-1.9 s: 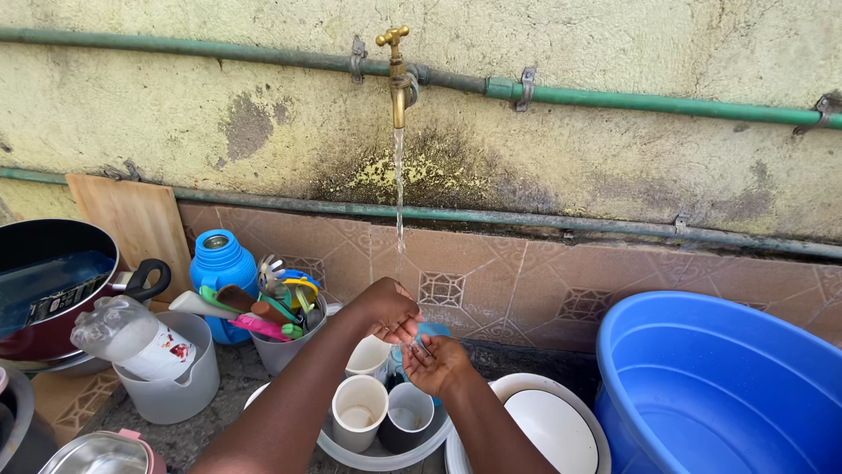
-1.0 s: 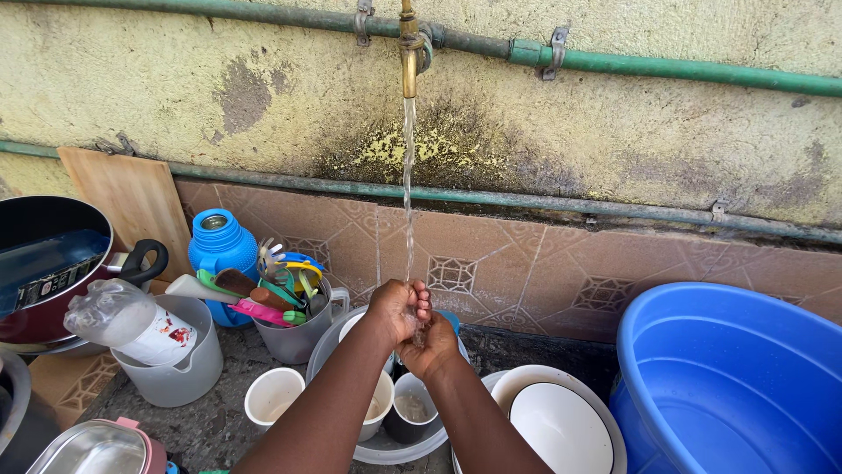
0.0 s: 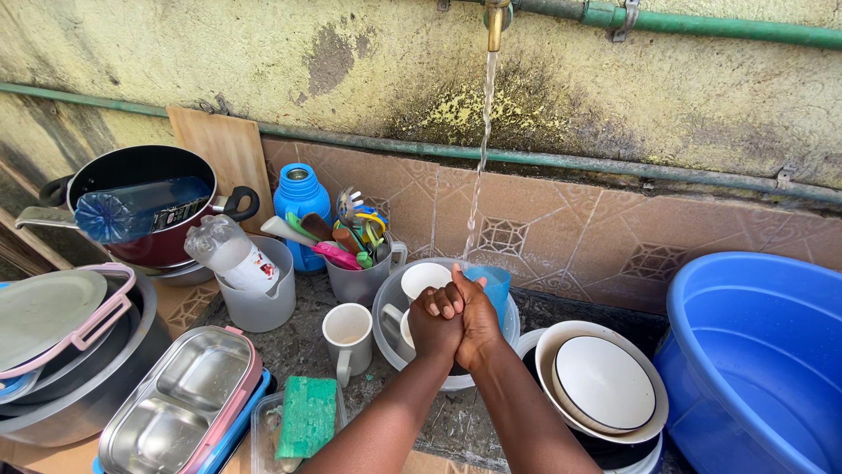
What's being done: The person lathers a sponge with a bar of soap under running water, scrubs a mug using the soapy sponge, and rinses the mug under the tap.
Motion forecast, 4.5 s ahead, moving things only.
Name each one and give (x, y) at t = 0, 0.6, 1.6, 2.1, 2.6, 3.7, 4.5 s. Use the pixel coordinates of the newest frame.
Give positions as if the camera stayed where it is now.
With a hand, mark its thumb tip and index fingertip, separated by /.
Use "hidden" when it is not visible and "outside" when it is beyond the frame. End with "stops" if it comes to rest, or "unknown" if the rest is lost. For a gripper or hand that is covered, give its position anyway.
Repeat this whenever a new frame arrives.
green sponge: (307, 416) (307, 416) (318, 387) (327, 378) (320, 404) (469, 304) hidden
beige bar of soap: hidden hidden hidden (303, 423) hidden (446, 296) (451, 220)
left hand: (462, 290)/(446, 308) (414, 336)/(401, 293) (329, 412)/(319, 369) (300, 375)/(276, 370) (310, 402)/(305, 399) (454, 310)/(444, 269) (460, 234)/(439, 221)
right hand: (459, 266)/(464, 306) (430, 298)/(416, 327) (347, 359)/(339, 360) (338, 370)/(348, 350) (329, 404)/(335, 376) (514, 277)/(448, 271) (460, 229)/(442, 229)

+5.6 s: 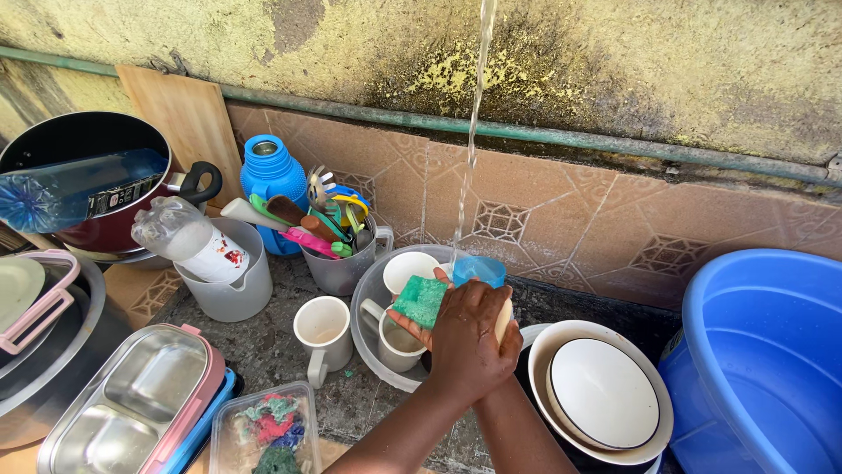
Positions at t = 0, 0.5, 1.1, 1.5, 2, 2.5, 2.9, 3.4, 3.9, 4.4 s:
green sponge: (422, 302) (387, 309) (386, 327) (427, 363) (453, 367) (440, 373) (439, 375) (441, 362) (366, 319) (410, 342)
beige bar of soap: (503, 320) (442, 314) (443, 345) (402, 322) (424, 336) (417, 323) (418, 316) (416, 311) (429, 332) (474, 372)
left hand: (505, 321)/(498, 284) (456, 315)/(452, 299) (460, 339)/(451, 331) (421, 306)/(418, 309) (444, 319)/(438, 316) (441, 315)/(433, 313) (439, 302)/(427, 298) (445, 308)/(433, 302) (449, 326)/(439, 311) (495, 369)/(486, 337)
right hand: (484, 286)/(439, 273) (478, 309)/(440, 288) (457, 328)/(427, 305) (431, 325)/(408, 316) (461, 334)/(432, 320) (452, 335)/(429, 325) (446, 339)/(426, 317) (455, 341)/(434, 312) (447, 336)/(433, 315) (514, 332)/(455, 303)

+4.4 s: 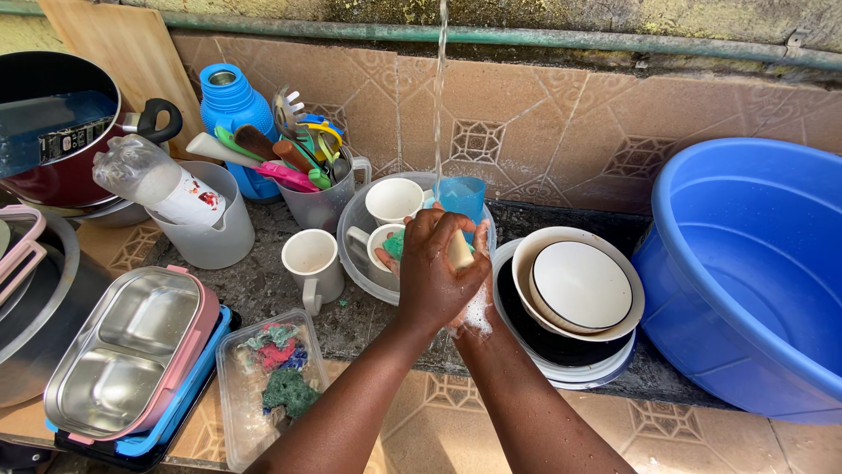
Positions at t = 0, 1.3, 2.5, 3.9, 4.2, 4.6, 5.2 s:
green sponge: (395, 245) (405, 231) (425, 202) (437, 258) (414, 242) (431, 285) (415, 242)
beige bar of soap: (458, 250) (471, 253) (404, 203) (414, 208) (461, 260) (405, 273) (466, 276)
left hand: (478, 256)/(466, 226) (497, 275)/(488, 257) (429, 219)/(425, 193) (440, 209)/(416, 206) (486, 266)/(467, 253) (424, 265)/(412, 261) (481, 278)/(466, 260)
right hand: (493, 224)/(434, 203) (439, 228)/(413, 208) (479, 214)/(433, 230) (440, 238)/(410, 225) (458, 240)/(428, 216) (421, 264)/(393, 248) (445, 239)/(419, 225)

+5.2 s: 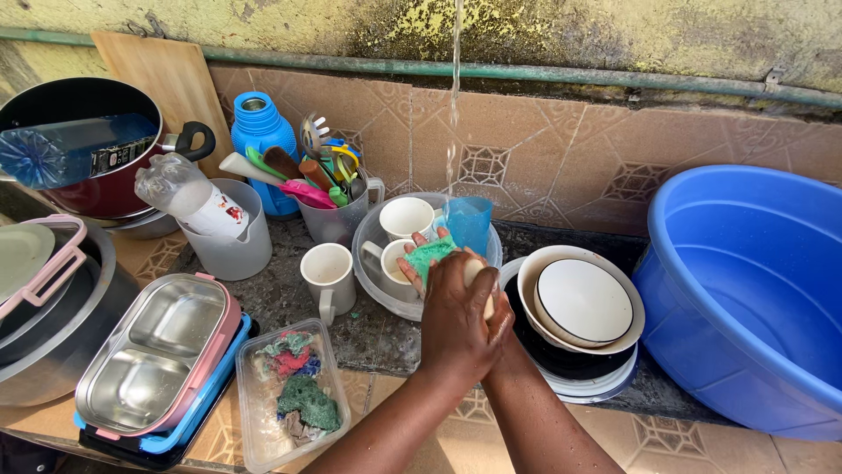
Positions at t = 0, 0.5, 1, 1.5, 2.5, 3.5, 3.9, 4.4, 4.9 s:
green sponge: (430, 257) (433, 259) (476, 268) (464, 284) (453, 299) (367, 324) (343, 308) (289, 302) (282, 289)
beige bar of soap: (479, 286) (490, 260) (467, 257) (454, 257) (438, 259) (331, 345) (294, 375) stops
left hand: (493, 289)/(479, 272) (503, 269)/(494, 259) (481, 265)/(469, 250) (460, 252)/(453, 247) (449, 257)/(444, 252) (322, 283)/(323, 280) (315, 282)/(292, 274) (278, 275)/(261, 269) (280, 265)/(265, 255)
right hand: (458, 254)/(433, 241) (475, 245)/(446, 234) (464, 256)/(440, 246) (449, 266)/(432, 264) (431, 264)/(409, 262) (376, 298)/(353, 297) (356, 268)/(325, 275) (333, 270)/(328, 276) (336, 290)/(331, 300)

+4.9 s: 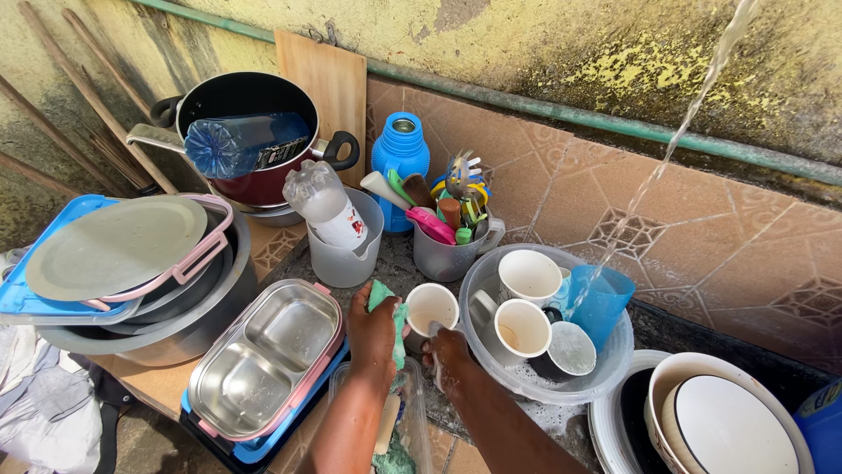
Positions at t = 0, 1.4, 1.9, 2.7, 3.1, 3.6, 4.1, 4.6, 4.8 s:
green sponge: (391, 320) (541, 317) (554, 307) (537, 314) (533, 295) (531, 298) (534, 296) (519, 285) (501, 301)
tall white mug: (432, 313) (540, 375) (594, 307) (591, 302) (597, 271) (585, 270) (573, 303) (541, 327) (547, 336)
left hand: (396, 297)/(380, 279) (560, 310)/(544, 297) (571, 266)/(557, 266) (537, 268)/(542, 280) (535, 258)/(533, 264) (533, 259)/(532, 262) (529, 260)/(530, 267) (517, 247)/(514, 247) (507, 259)/(503, 266)
right hand: (430, 323)/(422, 332) (576, 391)/(556, 384) (629, 270)/(624, 281) (620, 252)/(617, 257) (635, 233)/(632, 249) (623, 222)/(622, 229) (612, 271)/(610, 279) (581, 320)/(563, 330) (592, 317)/(571, 328)

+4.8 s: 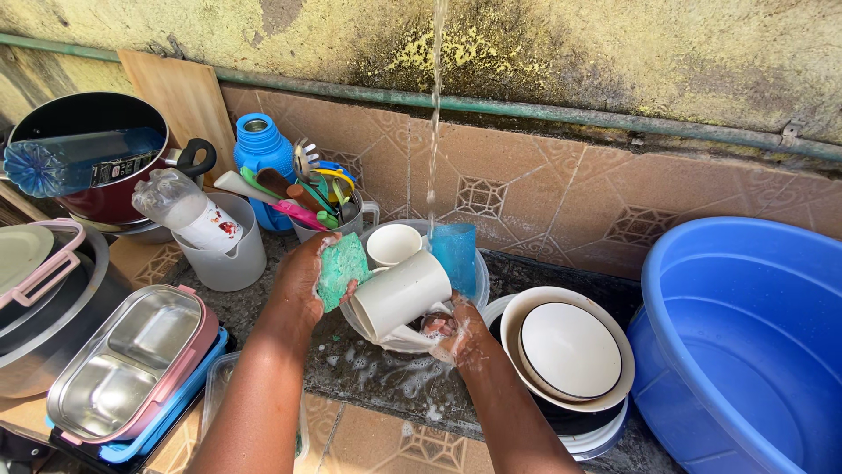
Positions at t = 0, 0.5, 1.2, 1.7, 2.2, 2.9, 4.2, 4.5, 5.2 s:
green sponge: (341, 270) (340, 298) (431, 312) (445, 300) (456, 290) (411, 265) (385, 295) (428, 309) (457, 323)
tall white mug: (401, 296) (406, 300) (446, 294) (432, 286) (464, 286) (450, 289) (442, 289) (434, 294) (440, 288)
left hand: (335, 231)/(342, 239) (330, 279)/(345, 275) (411, 343)/(438, 317) (459, 283)/(464, 262) (440, 361)/(461, 310) (403, 282)/(394, 254) (429, 328)/(443, 315) (432, 325)/(432, 310) (462, 366)/(454, 299)
right hand: (437, 273)/(425, 286) (422, 295)/(403, 257) (515, 251)/(465, 267) (474, 220)/(447, 241) (532, 236)/(491, 251) (520, 250)/(482, 264) (510, 236)/(474, 260) (505, 245)/(467, 269) (530, 251)/(482, 261)

